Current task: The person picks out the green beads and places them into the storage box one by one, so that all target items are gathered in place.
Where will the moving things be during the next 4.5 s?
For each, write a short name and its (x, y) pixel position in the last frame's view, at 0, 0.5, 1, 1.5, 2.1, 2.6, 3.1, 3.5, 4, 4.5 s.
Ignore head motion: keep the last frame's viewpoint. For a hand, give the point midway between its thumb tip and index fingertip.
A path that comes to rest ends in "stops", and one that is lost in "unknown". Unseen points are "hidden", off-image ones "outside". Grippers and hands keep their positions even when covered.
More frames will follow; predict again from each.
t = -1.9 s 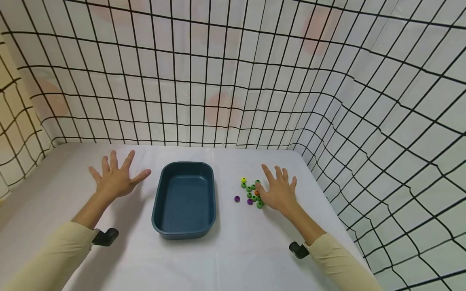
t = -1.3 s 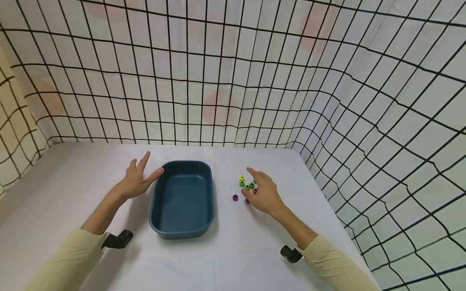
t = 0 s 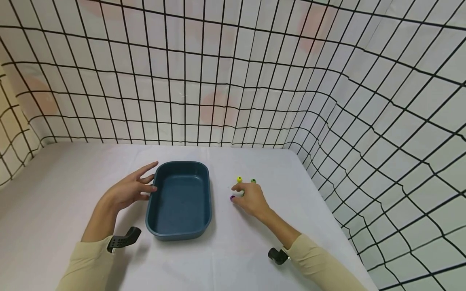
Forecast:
purple bead: (232, 198) (233, 198) (231, 197) (221, 182) (206, 181) (205, 183) (199, 194) (170, 200) stops
right hand: (236, 194) (236, 197) (234, 198) (224, 182) (208, 180) (208, 181) (208, 181) (220, 173) (245, 168) (256, 172)

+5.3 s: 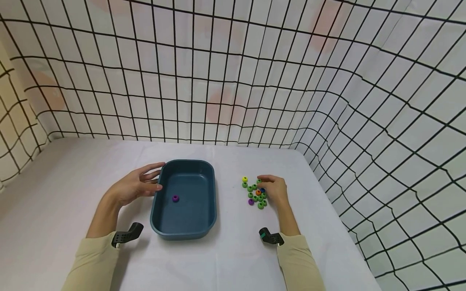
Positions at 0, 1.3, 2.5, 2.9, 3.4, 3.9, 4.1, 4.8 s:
green bead: (259, 181) (247, 169) (208, 187) (203, 198) (193, 181) stops
right hand: (261, 181) (249, 168) (210, 186) (218, 183) (250, 176) (267, 181) (267, 184) (265, 188)

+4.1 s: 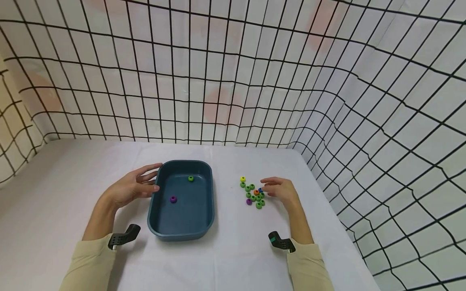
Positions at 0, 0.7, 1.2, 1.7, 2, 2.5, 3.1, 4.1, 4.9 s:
blue bead: (261, 190) (260, 189) (260, 189) (259, 190) (260, 189) (260, 183) (234, 174) (205, 186) (203, 201)
right hand: (265, 183) (263, 187) (263, 188) (263, 189) (263, 190) (263, 182) (237, 175) (208, 186) (220, 180)

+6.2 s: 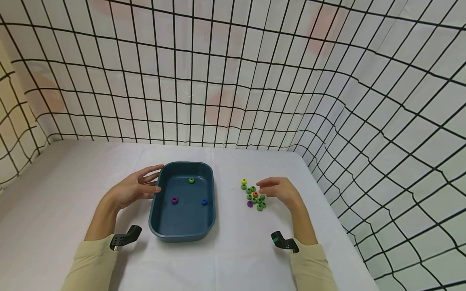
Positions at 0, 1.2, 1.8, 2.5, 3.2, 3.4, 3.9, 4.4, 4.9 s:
green bead: (262, 196) (262, 196) (259, 185) (232, 179) (212, 182) (212, 183) (211, 183) (175, 190) (175, 190)
right hand: (263, 186) (265, 196) (261, 184) (233, 180) (213, 184) (213, 184) (211, 184) (225, 176) (248, 174)

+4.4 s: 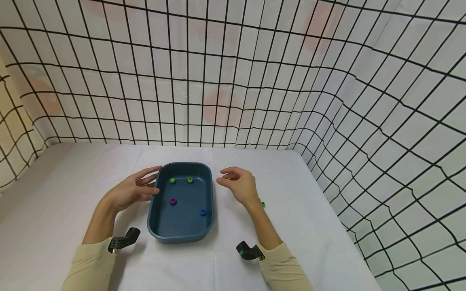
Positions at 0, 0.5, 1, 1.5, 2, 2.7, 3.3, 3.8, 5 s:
green bead: (252, 188) (252, 188) (252, 188) (252, 188) (251, 187) (251, 185) (238, 174) (220, 178) (205, 192)
right hand: (223, 176) (246, 174) (255, 180) (254, 185) (254, 186) (254, 183) (240, 175) (223, 178) (210, 182)

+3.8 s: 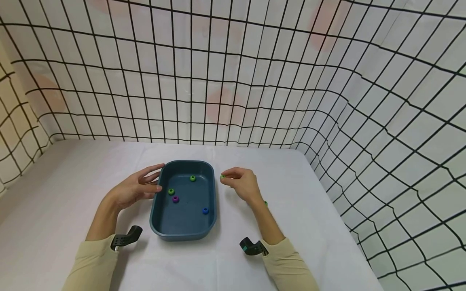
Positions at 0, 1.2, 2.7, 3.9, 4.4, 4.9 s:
green bead: (222, 176) (208, 190) (185, 182) stops
green bead: (266, 204) (266, 204) (266, 204) (265, 204) (265, 202) (259, 189)
right hand: (225, 177) (213, 180) (260, 184) (268, 203) (268, 202) (262, 188)

